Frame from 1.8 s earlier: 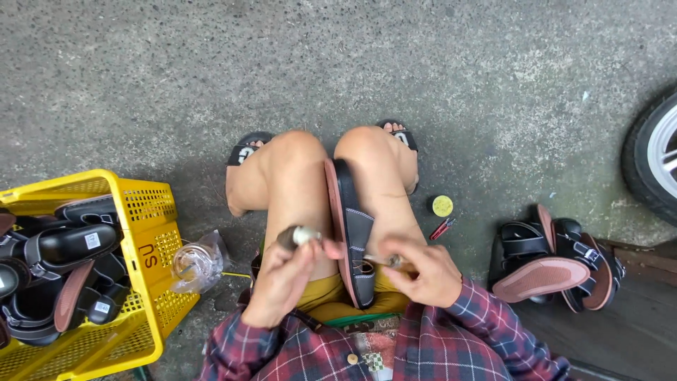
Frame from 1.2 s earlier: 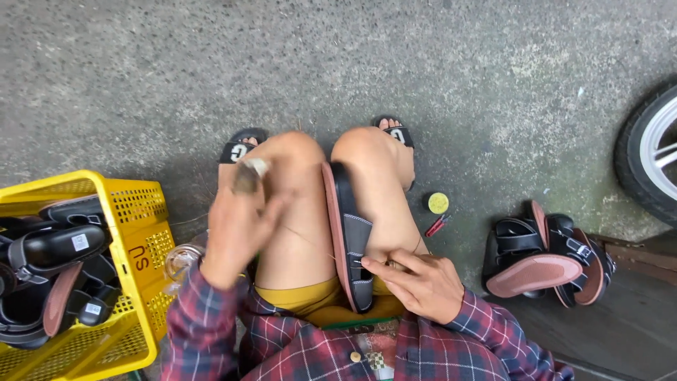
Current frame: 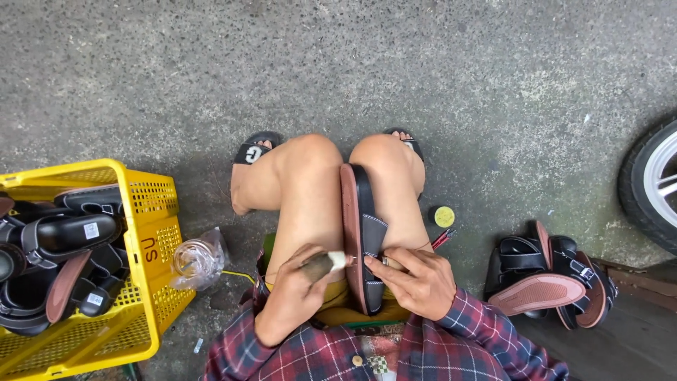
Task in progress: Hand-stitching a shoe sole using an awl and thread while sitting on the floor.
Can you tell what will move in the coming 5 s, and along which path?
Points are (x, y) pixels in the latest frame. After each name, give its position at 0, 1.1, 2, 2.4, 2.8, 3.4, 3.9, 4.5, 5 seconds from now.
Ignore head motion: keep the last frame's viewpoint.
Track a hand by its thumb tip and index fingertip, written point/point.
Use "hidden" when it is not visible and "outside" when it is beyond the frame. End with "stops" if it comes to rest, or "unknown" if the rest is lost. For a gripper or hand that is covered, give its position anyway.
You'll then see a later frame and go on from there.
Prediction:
stitching awl: (381, 260) (406, 271) (569, 218) (406, 262) (455, 220) (393, 255) (386, 256) (385, 254) (432, 283)
brown stitching thread: (349, 259) (376, 264) (460, 234) (365, 251) (324, 205) (352, 244) (352, 244) (349, 249) (368, 255)
left hand: (334, 276)/(349, 258) (364, 266)/(366, 258) (320, 282)/(314, 281) (330, 217)/(337, 227) (295, 94)/(297, 121) (365, 281)/(361, 199) (370, 284)/(337, 256) (342, 252)/(347, 243) (335, 254)/(346, 242)
right hand: (385, 272)/(369, 260) (414, 283)/(409, 268) (570, 232)/(573, 231) (402, 271)/(399, 252) (440, 229)/(442, 218) (395, 271)/(383, 252) (382, 266)/(374, 254) (381, 264)/(373, 251) (434, 296)/(413, 276)

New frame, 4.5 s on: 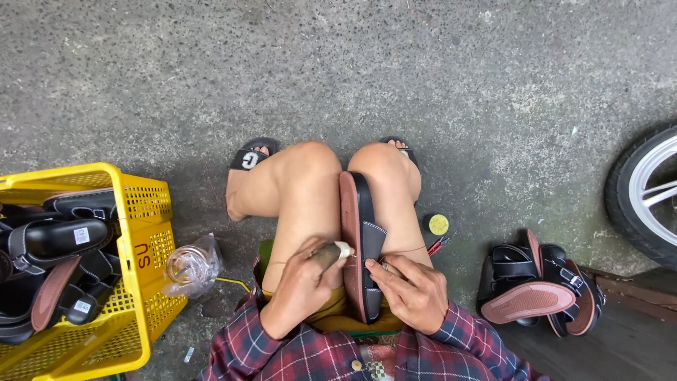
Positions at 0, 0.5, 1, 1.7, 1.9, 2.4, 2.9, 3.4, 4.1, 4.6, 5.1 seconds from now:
stitching awl: (383, 266) (429, 294) (401, 281) (410, 283) (413, 277) (414, 270) (400, 281) (506, 232) (406, 276) (429, 257) (389, 252)
brown stitching thread: (347, 260) (366, 266) (371, 268) (385, 266) (388, 263) (388, 259) (375, 267) (427, 245) (368, 247) (336, 237) (344, 240)
left hand: (341, 263)/(346, 254) (334, 266)/(345, 253) (355, 270)/(352, 274) (370, 283)/(373, 277) (369, 285)/(368, 276) (369, 281)/(376, 268) (347, 299)/(345, 296) (352, 281)/(344, 265) (330, 135)/(339, 148) (301, 174)/(298, 148) (357, 286)/(354, 202)
right hand: (379, 275)/(371, 262) (431, 307)/(411, 288) (404, 291)/(398, 280) (413, 294)/(407, 283) (414, 288)/(410, 274) (413, 282)/(408, 266) (401, 290)/(399, 279) (515, 234)/(502, 227) (391, 289)/(396, 286) (425, 270)/(412, 245) (399, 265)/(376, 245)

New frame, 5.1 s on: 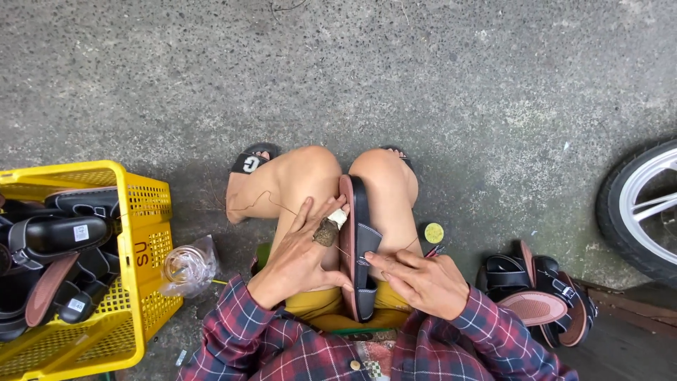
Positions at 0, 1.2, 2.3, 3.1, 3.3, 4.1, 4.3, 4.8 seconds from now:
stitching awl: (383, 261) (382, 265) (400, 293) (389, 280) stops
brown stitching thread: (338, 248) (343, 263) (360, 269) (368, 266) stops
left hand: (350, 294)/(350, 210) (329, 280)/(328, 277) (323, 254)/(333, 245) (354, 291)/(353, 284) (354, 292)/(350, 285) (356, 291)/(344, 289) (357, 290)/(343, 289) (354, 294)/(353, 286)
right hand: (392, 274)/(370, 254) (380, 278)/(368, 260) (409, 303)/(392, 285) (393, 288)/(392, 278) stops

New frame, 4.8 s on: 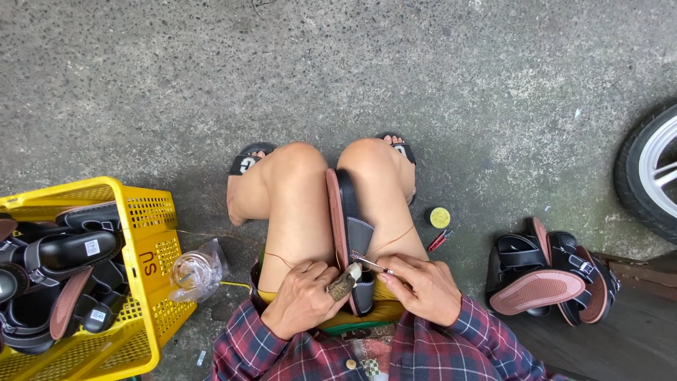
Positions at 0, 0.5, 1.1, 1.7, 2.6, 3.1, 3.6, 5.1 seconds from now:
stitching awl: (381, 269) (395, 248) (388, 238) (387, 249) (380, 248) (382, 250) (379, 249) (371, 264)
brown stitching thread: (358, 256) (368, 249) (360, 219) stops
left hand: (347, 286)/(346, 278) (348, 283)/(343, 276) (330, 267)/(334, 264) (306, 227)/(315, 239) (280, 145)/(292, 161) (307, 165)/(315, 178) (303, 168)/(311, 181) (318, 110)/(327, 127)
right hand: (384, 277)/(382, 267) (388, 249)/(377, 245) (375, 259)/(375, 221) (374, 263)/(371, 260) (380, 270)/(377, 272) (362, 269)/(368, 255) (364, 262)/(364, 249) (364, 248)/(355, 253)

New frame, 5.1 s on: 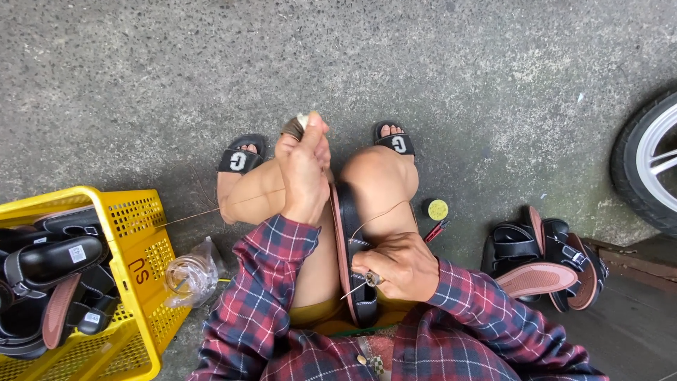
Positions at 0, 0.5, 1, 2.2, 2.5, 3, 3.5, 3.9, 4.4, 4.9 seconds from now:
stitching awl: (370, 279) (386, 255) (377, 261) (368, 259) (370, 259) (375, 260) (393, 285) (384, 275) (387, 286) (402, 257)
brown stitching thread: (354, 233) (328, 242) (350, 229) (337, 251) (331, 259) (339, 256) (357, 262) (363, 267) (365, 276) (361, 258)
left hand: (311, 111)/(321, 130) (264, 133)/(249, 156) (346, 290)/(339, 215) (337, 279)/(326, 253) (324, 298)/(334, 277) (332, 271)/(330, 254) (308, 249)/(315, 240) (349, 273)/(345, 274) (346, 291)/(349, 281) (321, 271)/(332, 259)
right hand: (363, 263)/(353, 266) (393, 262)/(371, 245) (387, 270)/(360, 255) (364, 271)/(352, 256) (370, 269)/(353, 255) (372, 269)/(357, 255) (400, 294)/(394, 283) (390, 283)/(387, 274) (392, 295)/(382, 291) (384, 275)/(387, 225)

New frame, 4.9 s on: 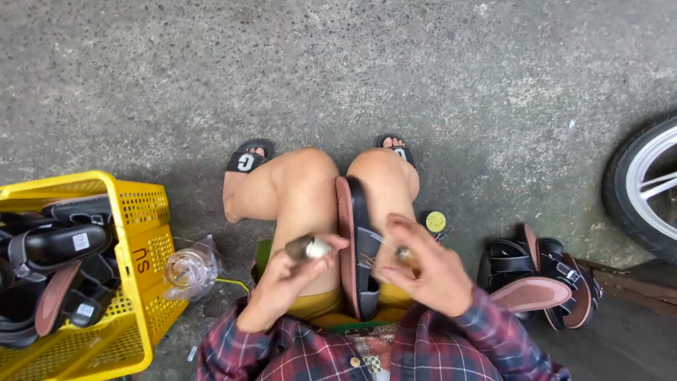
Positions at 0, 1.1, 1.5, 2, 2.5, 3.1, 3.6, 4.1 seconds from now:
stitching awl: (404, 255) (384, 246) (384, 246) (382, 250) (375, 247) (380, 250) (393, 280) (385, 263)
brown stitching thread: (365, 254) (343, 241) (343, 241) (343, 241) (337, 253) (344, 247) (358, 249) (365, 257)
left hand: (327, 264)/(338, 253) (342, 252)/(340, 183) (353, 277)/(346, 190) (358, 278)/(347, 189) (326, 280)/(325, 277) (334, 257)/(335, 238) (316, 223)/(311, 214) (349, 264)/(348, 260)
right hand: (387, 272)/(391, 224) (393, 264)/(370, 242) (392, 259)/(367, 242) (378, 266)/(362, 245) (373, 258)/(359, 244) (381, 259)/(361, 243) (396, 287)/(389, 280) (389, 271)/(387, 263)

